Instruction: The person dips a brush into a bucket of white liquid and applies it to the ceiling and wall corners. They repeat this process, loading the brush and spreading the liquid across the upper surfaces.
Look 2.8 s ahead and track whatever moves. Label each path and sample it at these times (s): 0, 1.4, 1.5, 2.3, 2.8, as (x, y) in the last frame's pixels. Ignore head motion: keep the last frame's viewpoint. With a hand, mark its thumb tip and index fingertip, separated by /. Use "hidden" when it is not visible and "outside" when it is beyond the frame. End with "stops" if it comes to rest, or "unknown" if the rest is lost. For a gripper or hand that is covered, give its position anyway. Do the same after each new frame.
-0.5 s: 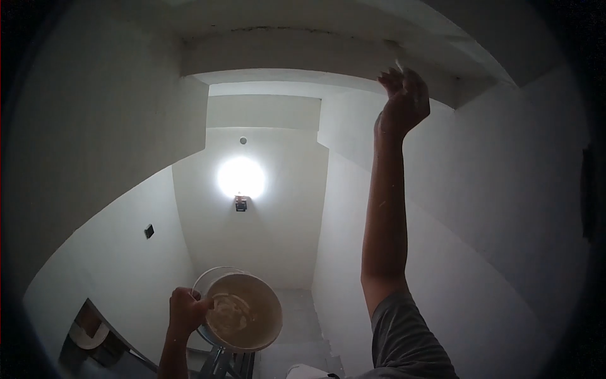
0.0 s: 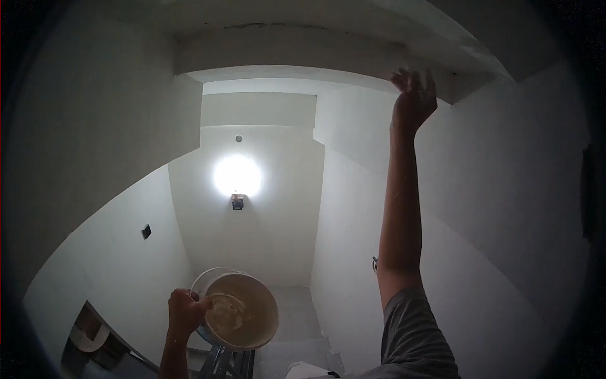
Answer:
paint-covered brush: (418, 72) (364, 65) (347, 63) (351, 68) (278, 285)
right hand: (413, 72)/(416, 64) (353, 67)/(358, 55) (339, 66)/(340, 54) (344, 70)/(350, 54) (306, 296)/(297, 282)

